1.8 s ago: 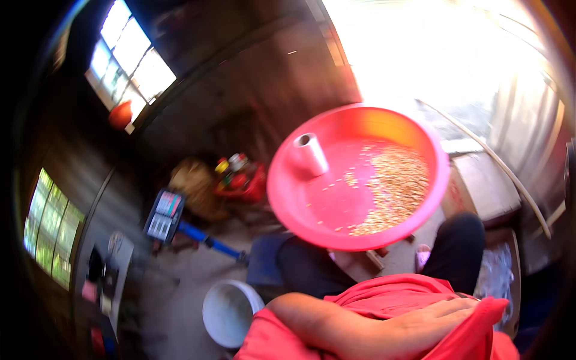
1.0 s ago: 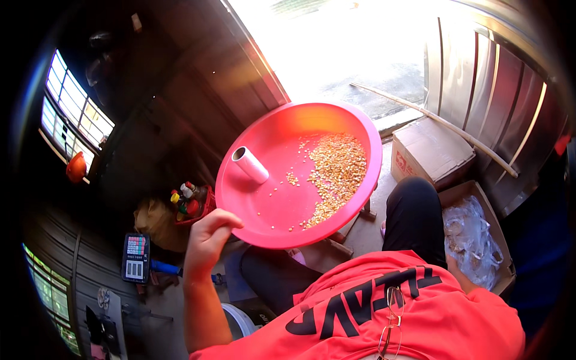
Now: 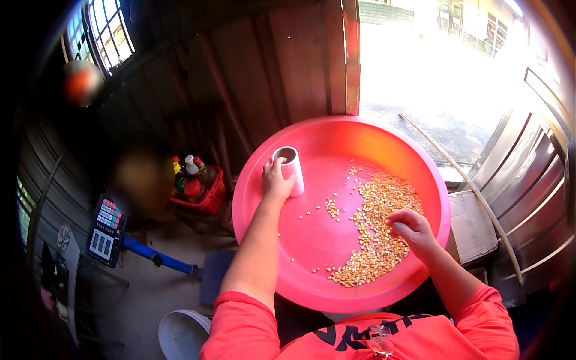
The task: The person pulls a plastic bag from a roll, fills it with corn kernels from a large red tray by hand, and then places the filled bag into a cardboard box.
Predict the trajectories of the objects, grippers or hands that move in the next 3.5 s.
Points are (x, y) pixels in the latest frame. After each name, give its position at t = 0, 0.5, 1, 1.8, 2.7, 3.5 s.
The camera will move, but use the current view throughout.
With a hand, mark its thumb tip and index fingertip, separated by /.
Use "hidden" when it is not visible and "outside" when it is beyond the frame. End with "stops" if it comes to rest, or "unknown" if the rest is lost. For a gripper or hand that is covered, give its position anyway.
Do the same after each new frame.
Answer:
roll of plastic bags: (290, 171) (317, 175) (338, 184) (341, 204) (322, 185) (320, 189)
left hand: (293, 175)/(282, 158) (302, 174)/(294, 176) (318, 178)/(319, 167) (337, 195)/(342, 194) (291, 169)/(330, 176) (292, 170)/(321, 172)
right hand: (395, 225)/(391, 220) (338, 212)/(345, 174) (340, 204)/(337, 173) (353, 183)/(351, 183) (358, 182)/(357, 182) (391, 160)/(386, 160)

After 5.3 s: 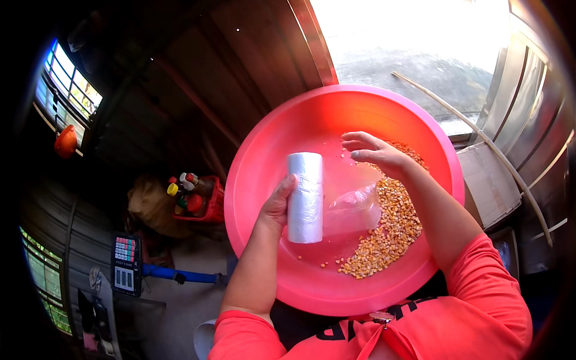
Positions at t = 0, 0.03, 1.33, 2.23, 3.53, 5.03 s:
roll of plastic bags: (305, 197) (307, 198) (307, 198) (310, 201) (283, 188) (279, 160)
clear plastic bag: (353, 210) (353, 210) (357, 209) (366, 213) (370, 210) (364, 239)
left hand: (294, 175)/(311, 174) (297, 176)/(313, 175) (280, 165)/(303, 167) (285, 167)/(305, 171) (253, 164)/(265, 162) (282, 162)/(249, 147)
right hand: (355, 160)/(346, 142) (352, 161)/(343, 141) (340, 164)/(338, 166) (335, 176)/(333, 178) (340, 183)/(343, 184) (334, 226)/(330, 222)

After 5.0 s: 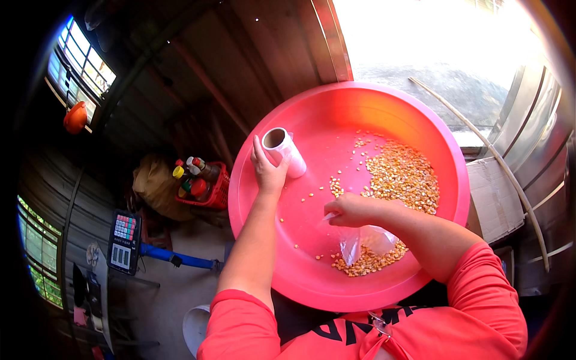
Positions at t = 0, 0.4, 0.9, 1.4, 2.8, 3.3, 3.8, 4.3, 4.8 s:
roll of plastic bags: (285, 152) (282, 159) (328, 166) (421, 144) (506, 200) stops
clear plastic bag: (362, 239) (350, 240) (364, 228) (447, 211) (508, 235) (508, 233) (494, 249) (411, 233) (320, 195)
left hand: (288, 155)/(256, 137) (278, 158)/(265, 160) (335, 190)/(323, 183) (405, 195)/(389, 143) (318, 292)/(324, 285) (295, 281)/(299, 271) (317, 300)/(312, 264) (416, 266)/(379, 194) (326, 202)/(333, 193)
right hand: (333, 223)/(330, 219) (320, 217)/(320, 212) (335, 188)/(325, 163) (430, 160)/(431, 149) (518, 199)/(520, 184) (514, 185)/(511, 183) (514, 164)/(502, 162) (383, 182)/(377, 180) (331, 151)/(324, 151)

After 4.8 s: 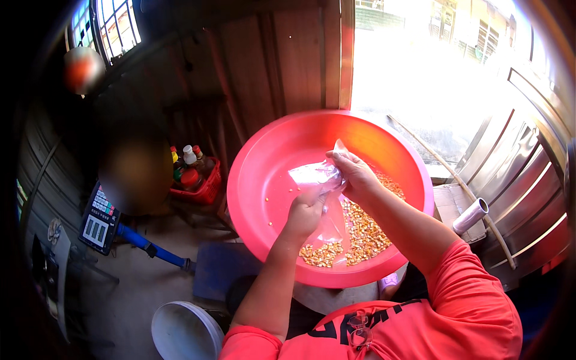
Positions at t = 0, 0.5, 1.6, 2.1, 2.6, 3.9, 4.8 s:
clear plastic bag: (322, 187) (286, 187) (278, 183) (284, 183) (286, 185) (303, 194) (300, 192)
left hand: (327, 192)/(332, 187) (276, 184)/(283, 180) (246, 189)/(257, 173) (254, 184)/(271, 172) (252, 182)/(266, 170) (296, 196)/(288, 179) (290, 197)/(281, 180)
right hand: (336, 153)/(329, 153) (321, 187)/(313, 178) (320, 189)/(322, 186) (329, 178)/(320, 176) (325, 182)/(323, 185) (327, 179)/(325, 186) (329, 175)/(325, 182)

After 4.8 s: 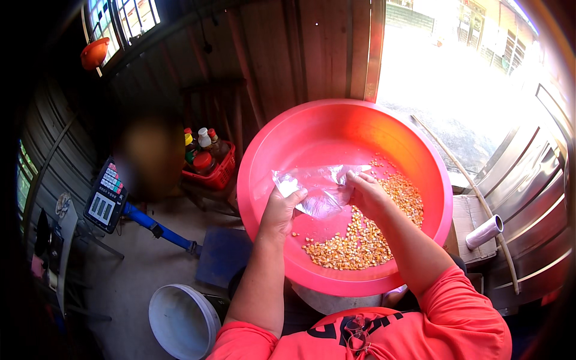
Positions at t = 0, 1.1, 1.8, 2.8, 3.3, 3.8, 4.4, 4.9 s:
clear plastic bag: (315, 187) (331, 212) (331, 212) (331, 213) (327, 202) (335, 201) (345, 184) (335, 190)
left hand: (304, 192)/(297, 172) (333, 197)/(325, 188) (327, 199)/(324, 198) (325, 200)/(325, 202) (314, 194)/(314, 196) (304, 190)/(302, 195) (303, 205)/(298, 206) (327, 193)/(314, 179)
right hand: (347, 173)/(343, 179) (339, 181)/(344, 200) (337, 186)/(337, 194) (333, 194)/(333, 196) (338, 191)/(336, 188) (366, 168)/(366, 168) (394, 151)/(394, 153) (355, 175)/(357, 175)

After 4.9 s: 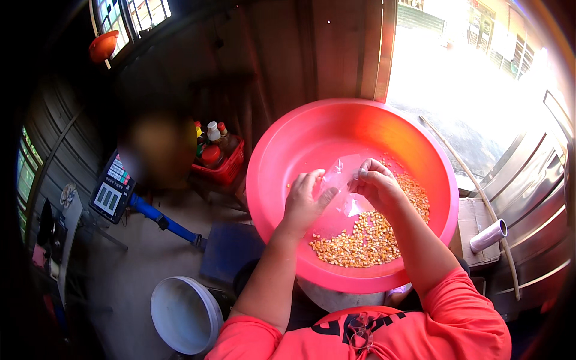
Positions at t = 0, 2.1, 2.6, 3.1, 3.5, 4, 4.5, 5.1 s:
clear plastic bag: (343, 187) (325, 183) (335, 181) (316, 173) (314, 163) (315, 165) (333, 187) (332, 211)
handful of corn kernels: hidden hidden hidden hidden hidden hidden (374, 258) (344, 218)
left hand: (335, 189)/(322, 175) (285, 175)/(291, 179) (334, 189)/(321, 183) (280, 168)/(287, 164) (277, 165)/(285, 161) (278, 165)/(286, 160) (306, 174)/(312, 175) (322, 190)/(322, 191)
right hand: (363, 172)/(365, 173) (352, 196)/(355, 157) (359, 188)/(364, 150) (345, 193)/(340, 185) (302, 227)/(294, 216) (333, 259)/(326, 258) (367, 256)/(370, 254) (330, 205)/(332, 210)

